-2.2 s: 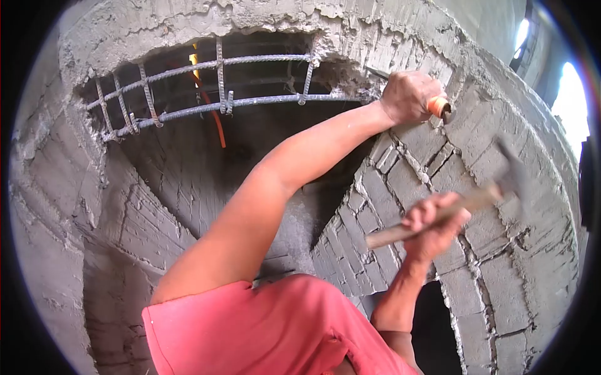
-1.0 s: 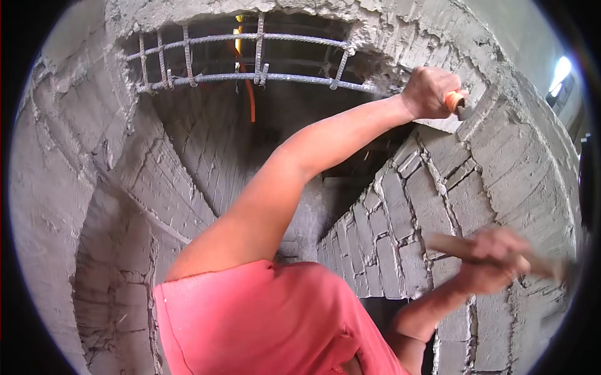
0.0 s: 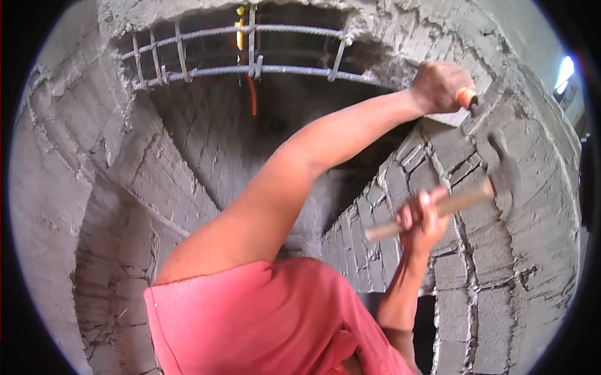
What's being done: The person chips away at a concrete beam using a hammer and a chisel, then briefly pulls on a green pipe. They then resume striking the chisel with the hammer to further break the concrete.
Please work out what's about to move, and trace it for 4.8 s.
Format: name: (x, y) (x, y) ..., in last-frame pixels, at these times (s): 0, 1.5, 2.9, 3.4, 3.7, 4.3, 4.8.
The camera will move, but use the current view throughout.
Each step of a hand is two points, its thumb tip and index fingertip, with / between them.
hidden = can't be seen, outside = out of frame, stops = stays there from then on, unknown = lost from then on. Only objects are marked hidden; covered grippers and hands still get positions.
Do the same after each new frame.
claw hammer with wooden handle: (460, 201) (514, 287) (452, 200) (518, 304) (505, 265) (493, 251) (449, 216)
steel chisel with orange grip: (454, 89) (440, 104) (445, 94) stops
left hand: (475, 90)/(461, 85) (460, 109)/(445, 100) (459, 92)/(450, 88) (458, 97)/(446, 91) (457, 100)/(445, 93) (454, 97)/(445, 89) (453, 91)/(448, 82)
right hand: (440, 197)/(441, 200) (527, 296)/(523, 297) (442, 216)/(442, 219) (499, 267)/(495, 266) (504, 251)/(499, 249) (477, 227)/(476, 234) (411, 208)/(420, 210)

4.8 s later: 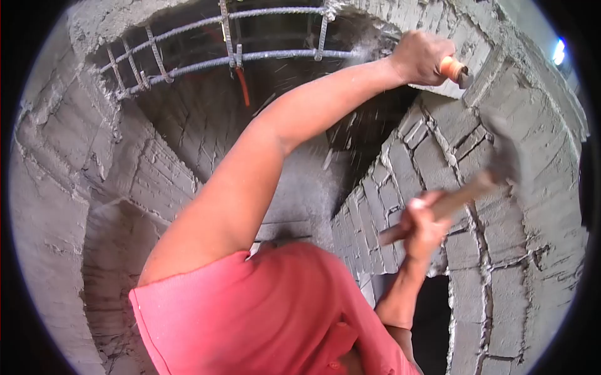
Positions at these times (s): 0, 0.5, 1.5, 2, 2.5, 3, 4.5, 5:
claw hammer with wooden handle: (458, 198) (438, 167) hidden hidden (533, 337) (516, 262) (458, 290) (356, 293)
steel chisel with orange grip: (439, 61) (430, 57) (427, 54) (417, 56) (419, 51) (428, 47) (340, 133) (273, 205)
left hand: (451, 59)/(445, 50) (450, 60)/(438, 52) (444, 56)/(431, 51) (438, 60)/(424, 52) (438, 55)/(428, 48) (446, 48)/(434, 41) (363, 148)/(347, 139) (254, 259)/(246, 262)
right hand: (416, 190)/(426, 192) (433, 182)/(436, 182) unknown

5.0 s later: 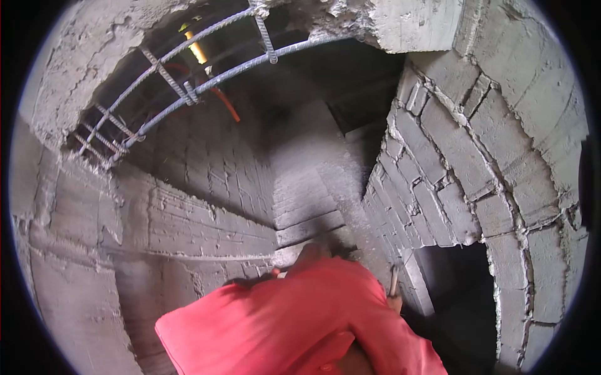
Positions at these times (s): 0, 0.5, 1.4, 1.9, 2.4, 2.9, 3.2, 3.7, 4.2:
claw hammer with wooden handle: (394, 279) (381, 288) (395, 233) (441, 239) (445, 253) (387, 172) hidden (447, 266) (349, 193)
steel chisel with orange grip: (286, 218) (272, 250) (339, 176) (351, 51) (352, 45) (369, 40) (360, 40) (341, 36) (332, 51)
left hand: (287, 268)/(281, 272) (283, 259)/(277, 256) (369, 183)/(345, 179) (395, 43)/(366, 44) (375, 33)/(360, 34) (396, 39)/(379, 28) (383, 35)/(368, 28) (357, 19)/(345, 22) (350, 42)/(339, 39)
right hand: (388, 290)/(389, 294) (370, 285)/(371, 290) (380, 233)/(379, 235) (448, 250)/(427, 227) (457, 277)/(434, 239) (413, 171)/(389, 170) unknown

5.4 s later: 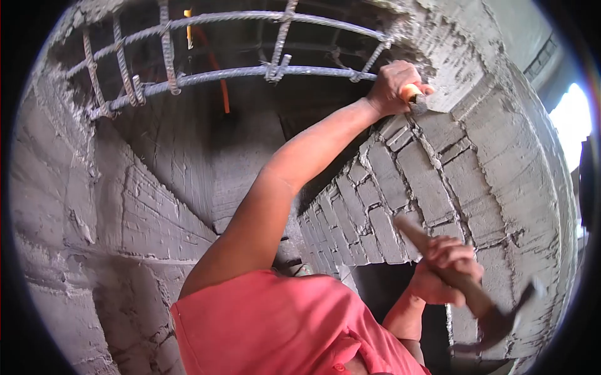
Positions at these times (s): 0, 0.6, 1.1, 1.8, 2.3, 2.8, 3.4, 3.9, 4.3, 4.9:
claw hammer with wooden handle: (465, 286) (440, 268) (483, 265) (415, 154) (412, 151) (402, 147) (394, 153) (418, 169) (510, 245) (525, 249)
steel chisel with orange grip: (407, 90) (401, 79) (408, 75) (402, 71) (405, 74) stops
left hand: (430, 88)/(414, 84) (423, 74)/(404, 73) (426, 67)/(408, 67) (426, 67)/(407, 68) (425, 73)/(408, 74) (423, 70)/(406, 69) stops
right hand: (458, 309)/(454, 262) (437, 309)/(430, 233) (477, 315)/(481, 232) (431, 172)/(412, 168) (428, 174)/(409, 174) (415, 177)/(398, 171) (410, 169)/(393, 170) (425, 195)/(412, 183) (509, 289)/(506, 226) (515, 286)/(512, 253)

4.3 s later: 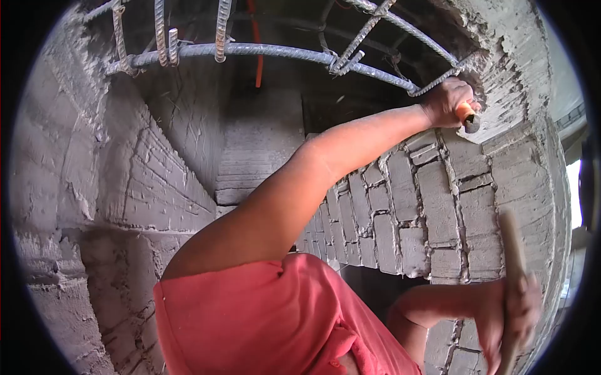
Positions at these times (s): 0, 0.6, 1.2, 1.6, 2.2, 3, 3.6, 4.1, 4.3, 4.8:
claw hammer with wooden handle: (515, 305) (521, 306) (513, 295) (481, 273) (447, 184) (383, 235) (422, 250) (417, 237) (407, 242) (420, 255)
steel chisel with orange grip: (462, 109) (462, 109) (462, 110) (461, 110) (459, 106) (456, 110) (472, 131) (469, 163) (467, 161) (484, 172)
left hand: (477, 106)/(465, 100) (476, 105)/(464, 103) (476, 105)/(464, 102) (474, 105)/(462, 101) (473, 104)/(461, 100) (472, 112)/(467, 108) (477, 137)/(483, 138) (479, 173)/(474, 170) (482, 176)/(474, 167) (499, 187)/(491, 181)
right hand: (502, 341)/(517, 288) (502, 335)/(510, 306) (491, 340)/(513, 283) (469, 307)/(478, 248) (458, 203)/(437, 196) (368, 251)/(372, 250) (418, 249)/(409, 259) (409, 239)/(407, 239) (401, 244)/(397, 244) (419, 259)/(407, 253)

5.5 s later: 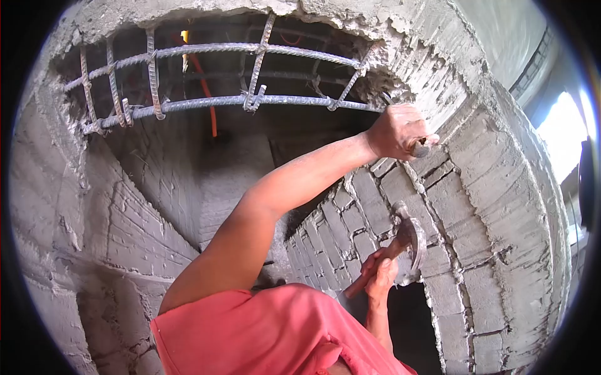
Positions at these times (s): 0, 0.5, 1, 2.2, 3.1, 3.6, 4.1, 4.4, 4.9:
claw hammer with wooden handle: (392, 252) (502, 308) (515, 320) hidden (476, 262) (429, 228) (414, 203) (433, 245) (405, 272)
steel chisel with orange grip: (408, 133) (423, 125) (417, 118) (425, 116) (422, 118) (417, 118) (404, 102) (402, 138) (384, 156)
left hand: (430, 139)/(423, 137) (444, 123)/(428, 122) (429, 119)/(421, 113) (439, 117)/(429, 111) (439, 118)/(426, 112) (432, 122)/(424, 116) (417, 102)/(405, 100) (428, 152)/(412, 145) (411, 167)/(399, 156)
right hand: (389, 259)/(374, 253) (495, 369)/(520, 316) unknown

